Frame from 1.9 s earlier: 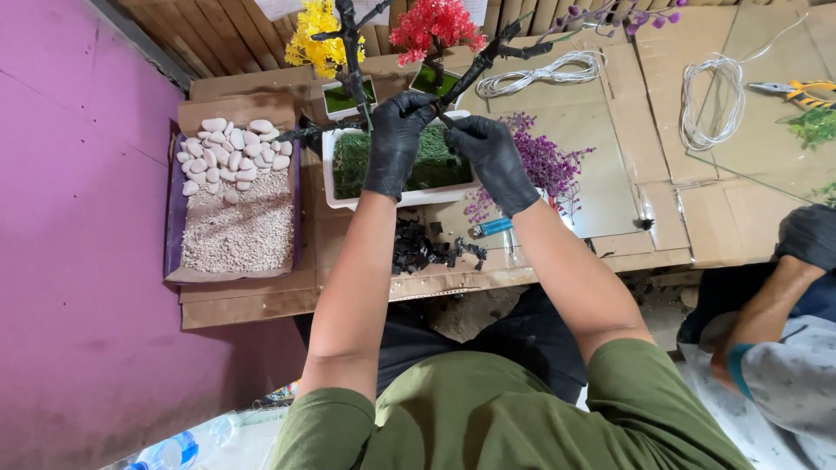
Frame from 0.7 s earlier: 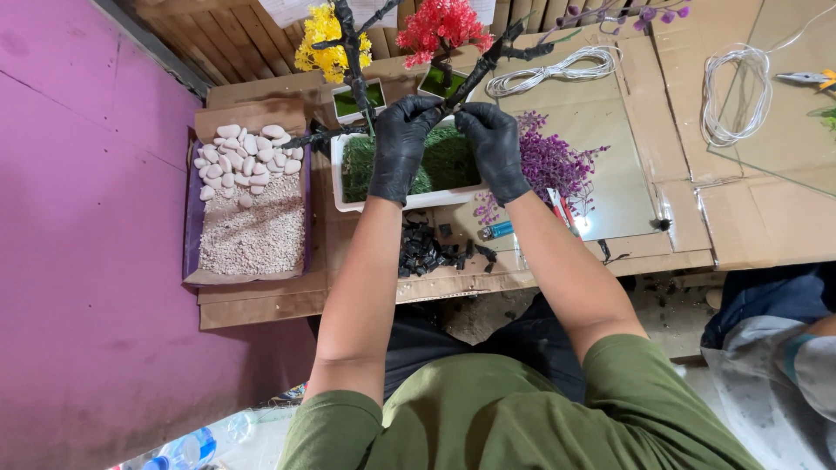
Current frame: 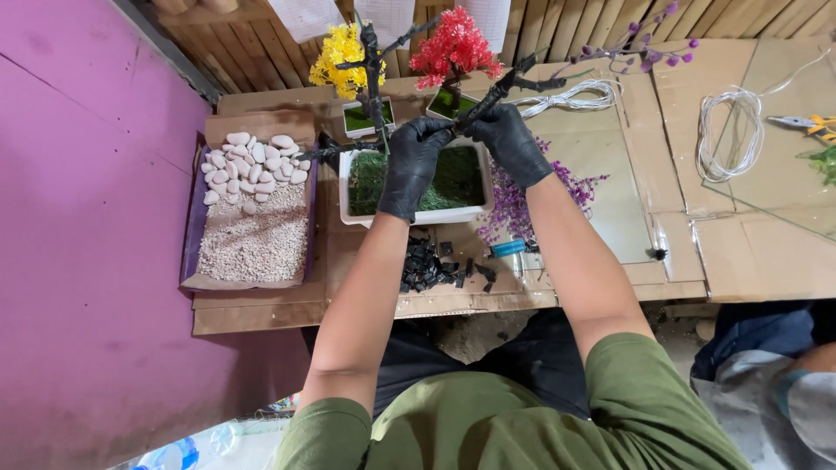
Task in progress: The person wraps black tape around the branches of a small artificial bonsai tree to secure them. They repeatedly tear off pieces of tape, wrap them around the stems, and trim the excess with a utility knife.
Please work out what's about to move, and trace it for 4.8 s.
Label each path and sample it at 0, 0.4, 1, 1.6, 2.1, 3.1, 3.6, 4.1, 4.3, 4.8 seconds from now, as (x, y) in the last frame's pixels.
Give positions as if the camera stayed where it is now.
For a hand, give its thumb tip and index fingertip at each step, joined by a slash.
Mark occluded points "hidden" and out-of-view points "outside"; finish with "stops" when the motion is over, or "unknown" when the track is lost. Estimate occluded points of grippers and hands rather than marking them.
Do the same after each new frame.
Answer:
strip of black tape: (458, 127) (450, 112) (441, 91) hidden hidden (468, 170) (445, 143) (448, 144) (453, 142) (458, 138)
left hand: (450, 131)/(453, 120) (443, 119)/(445, 115) (450, 114)/(453, 110) (440, 101)/(433, 102) (439, 119)/(440, 115) (456, 151)/(446, 145) (465, 164)/(464, 155) (427, 163)/(428, 145) (430, 132)/(435, 118) (435, 129)/(440, 118)
right hand: (452, 123)/(452, 124) (465, 81)/(457, 95) (451, 76)/(440, 57) (493, 156)/(490, 146) (510, 211)/(504, 200) (478, 171)/(473, 170) (452, 142)/(455, 157) (464, 158)/(455, 153) (474, 155)/(463, 149) (476, 143)/(474, 139)

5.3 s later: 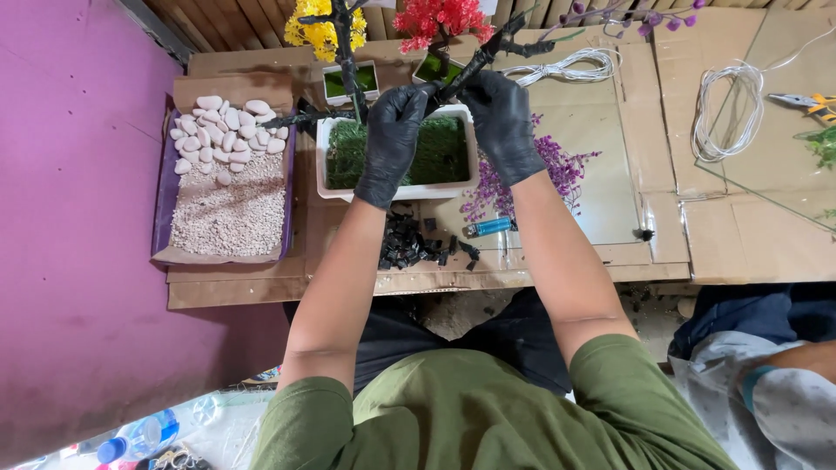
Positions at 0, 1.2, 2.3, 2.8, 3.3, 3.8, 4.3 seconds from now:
strip of black tape: (449, 91) (439, 65) (434, 83) (429, 99) (444, 99) hidden hidden
left hand: (425, 94)/(434, 85) (448, 80)/(449, 73) (428, 89)/(433, 80) (411, 86)/(425, 73) (445, 88)/(449, 82) stops
right hand: (461, 93)/(457, 79) (444, 49)/(435, 46) (436, 90)/(438, 82) (438, 92)/(440, 97) (448, 105)/(447, 103) (486, 117)/(485, 107) (478, 231)/(477, 219)

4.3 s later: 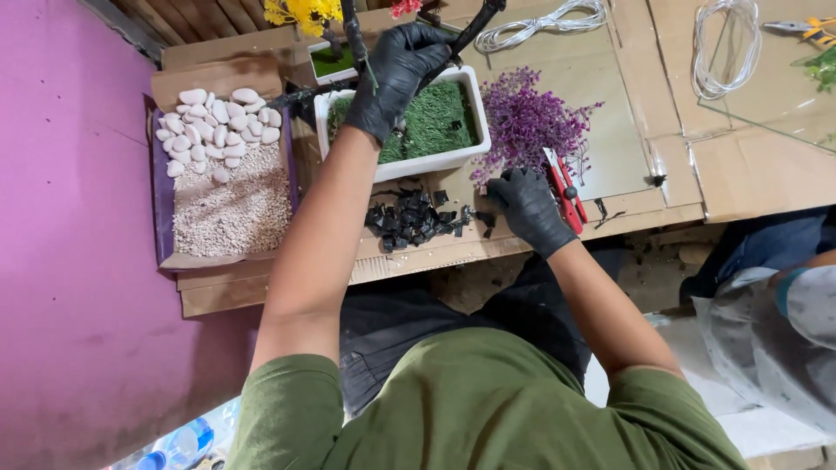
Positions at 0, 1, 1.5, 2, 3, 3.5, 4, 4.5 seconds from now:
blue lighter: hidden hidden hidden (463, 76) (479, 34) (529, 48) (513, 186) (506, 191)
left hand: (451, 49)/(454, 35) (444, 50)/(444, 31) (446, 52)/(443, 33) (443, 50)/(444, 34) (442, 46)/(441, 30) (460, 82)/(450, 20) (407, 234)/(364, 203) (390, 225)/(348, 202)
right hand: (492, 197)/(489, 185) (472, 89)/(470, 115) (464, 67)/(468, 105) (450, 77)/(460, 102) (457, 38)/(466, 35) (503, 68)/(512, 56) (505, 193)/(512, 172) (505, 198)/(507, 177)

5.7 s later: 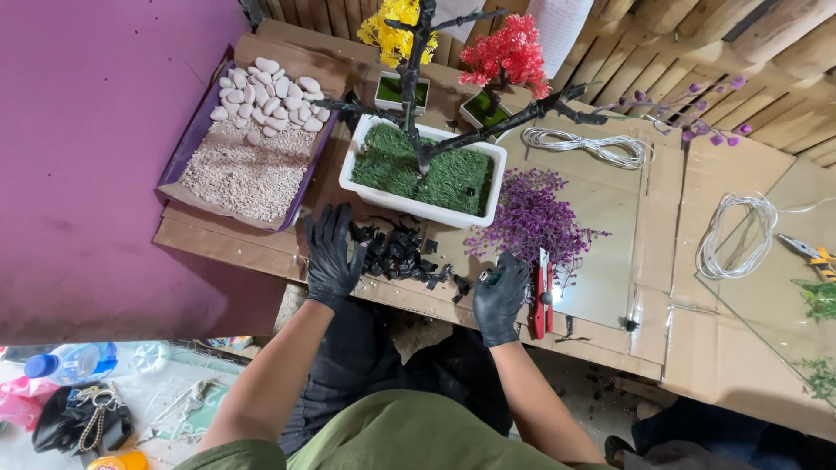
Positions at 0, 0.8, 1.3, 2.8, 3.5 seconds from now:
blue lighter: (489, 275) (472, 261) (474, 260) (483, 261) (483, 261)
red utility knife: (542, 294) (542, 294) (542, 294) (573, 291) (604, 280)
right hand: (490, 267)/(499, 258) (463, 266)/(478, 252) (471, 264)/(483, 256) (568, 282)/(571, 277) (612, 290)/(618, 275)

